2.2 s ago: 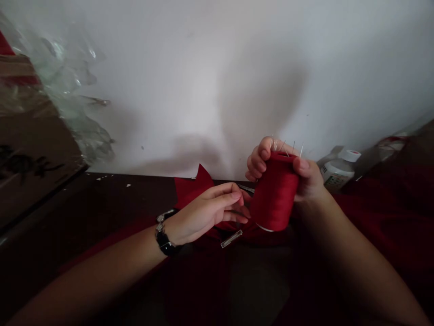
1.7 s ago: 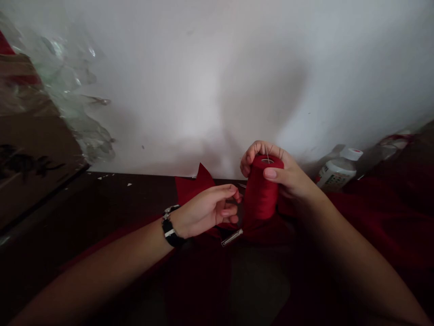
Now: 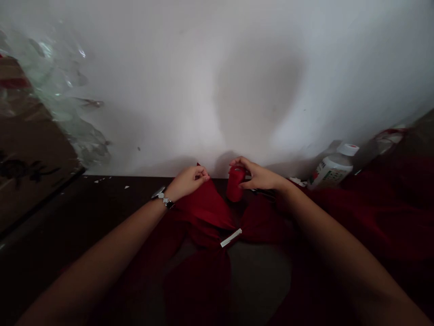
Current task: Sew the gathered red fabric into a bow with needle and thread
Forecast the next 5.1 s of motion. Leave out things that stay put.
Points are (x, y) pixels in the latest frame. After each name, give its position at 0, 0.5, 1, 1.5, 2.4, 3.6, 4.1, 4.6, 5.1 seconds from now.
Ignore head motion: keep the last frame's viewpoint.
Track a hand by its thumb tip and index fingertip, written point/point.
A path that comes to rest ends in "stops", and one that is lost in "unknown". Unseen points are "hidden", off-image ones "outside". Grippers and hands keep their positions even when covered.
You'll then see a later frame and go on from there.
red thread spool: (236, 183) (236, 178) (294, 141) (309, 130) (246, 165) (230, 178) stops
black-handled scissors: (263, 193) (263, 193) (263, 193) (263, 193) (263, 193) (257, 189) (277, 167) (260, 199) (230, 198)
left hand: (209, 178)/(206, 183) (183, 153)/(180, 158) unknown
right hand: (239, 187)/(231, 167) (230, 180)/(233, 163) (284, 141)/(285, 125) (302, 133)/(323, 99) (249, 163)/(247, 142) (260, 192)/(261, 188) (278, 176)/(275, 174) (263, 209)/(268, 219) (223, 186)/(234, 212)

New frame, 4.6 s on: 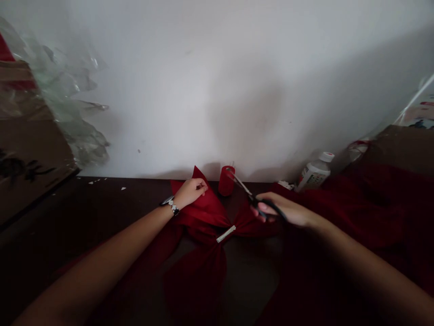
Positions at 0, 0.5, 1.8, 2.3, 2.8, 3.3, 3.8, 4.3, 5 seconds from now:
black-handled scissors: (253, 198) (226, 199) (223, 196) (261, 177) (261, 189) (256, 188) (249, 186) stops
length of red thread: hidden hidden hidden (198, 166) (221, 184) (236, 204) (237, 209) (239, 212) (243, 219)
left hand: (211, 187)/(207, 192) (211, 187)/(207, 191) (205, 183)/(203, 187) (197, 164)/(194, 170) (219, 181)/(214, 193) (233, 203)/(233, 211) (233, 208)/(228, 219) (232, 208)/(229, 220) (235, 218)/(238, 225)
right hand: (256, 204)/(260, 216) (220, 187)/(230, 211) (216, 190)/(226, 204) (261, 192)/(263, 188) (264, 197)/(272, 196) (246, 187)/(241, 190) (246, 209)/(246, 215) (248, 211)/(248, 217) (252, 218)/(249, 219)

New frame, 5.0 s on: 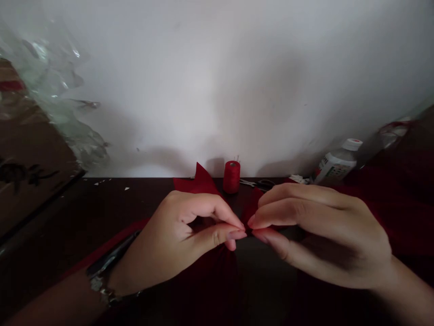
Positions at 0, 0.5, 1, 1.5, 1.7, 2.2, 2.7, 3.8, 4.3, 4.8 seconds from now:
sewing needle: hidden hidden hidden hidden (237, 157) (237, 158) (237, 158) (230, 164) (229, 177) (220, 182)
length of red thread: (248, 232) (249, 237) (238, 202) (223, 177) (219, 173) (222, 174) (223, 176) (223, 180) (212, 180) (212, 190)
left hand: (238, 228)/(242, 239) (241, 233)/(244, 247) (237, 203)/(230, 215) (220, 175)/(217, 186) (216, 170)/(212, 181) (219, 173)/(215, 184) (220, 175)/(216, 185) (219, 183)/(219, 190) (206, 178)/(205, 190) (209, 191)/(208, 200)
right hand: (260, 231)/(256, 234) (253, 234)/(254, 240) (262, 160)/(264, 163) (243, 156)/(239, 158) (244, 155)/(239, 155) (238, 158)/(236, 161) (239, 161)/(237, 163) (233, 168)/(232, 171) (227, 179)/(233, 184) (221, 185)/(219, 171)

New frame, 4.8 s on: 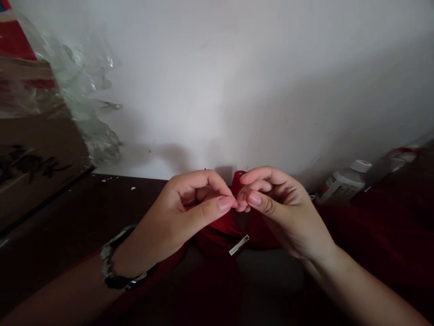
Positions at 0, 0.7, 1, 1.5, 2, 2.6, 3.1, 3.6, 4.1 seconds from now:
sewing needle: (245, 194) (243, 205) stops
length of red thread: (237, 201) (240, 210) stops
left hand: (233, 202)/(234, 211) (239, 211)/(238, 226) (238, 208)/(237, 224) (237, 207)/(235, 223) (237, 208)/(239, 221) (238, 209)/(236, 224) (241, 206)/(236, 221) (235, 208)/(233, 227) (237, 207)/(232, 228)
right hand: (245, 197)/(246, 184) (244, 213)/(250, 201) (243, 212)/(250, 201) (244, 211)/(248, 201) (244, 209)/(252, 204) (246, 206)/(252, 203) (245, 205)/(252, 204) (243, 207)/(249, 205) (243, 209)/(250, 205)

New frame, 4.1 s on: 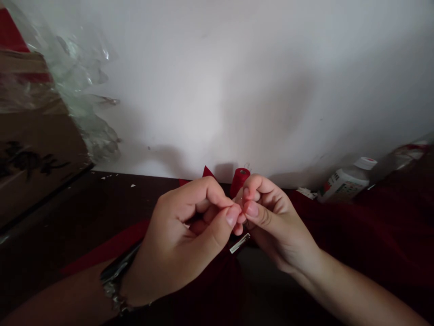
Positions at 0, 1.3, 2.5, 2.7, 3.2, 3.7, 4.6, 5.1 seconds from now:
sewing needle: (243, 201) (242, 201) (245, 219) (248, 223) (239, 214) (239, 212) hidden hidden
length of red thread: (240, 206) (241, 203) (245, 210) (248, 212) (242, 197) (242, 196) (242, 200) (244, 202)
left hand: (237, 206)/(233, 227) (236, 207)/(235, 223) (234, 210)/(237, 225) (240, 215)/(240, 229) (241, 198)/(238, 207) (238, 195)/(236, 203) (236, 202)/(235, 212) (236, 203)/(235, 213)
right hand: (244, 208)/(251, 204) (241, 207)/(252, 202) (256, 196)/(244, 194) (252, 211)/(247, 210) (248, 195)/(246, 196) (246, 197)/(245, 196) (247, 199)/(245, 202) (253, 190)/(251, 198)

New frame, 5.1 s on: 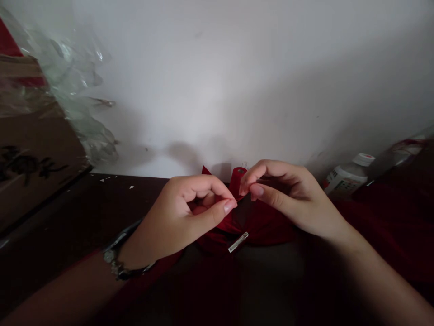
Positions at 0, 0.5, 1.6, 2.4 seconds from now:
length of red thread: (239, 201) (238, 202) (239, 205) (246, 184)
left hand: (231, 202)/(230, 213) (230, 203)/(230, 214) (231, 206)/(229, 220) (223, 196)/(226, 199)
right hand: (247, 189)/(246, 197) (242, 199)/(244, 209) (242, 204)/(243, 213) (280, 158)/(283, 169)

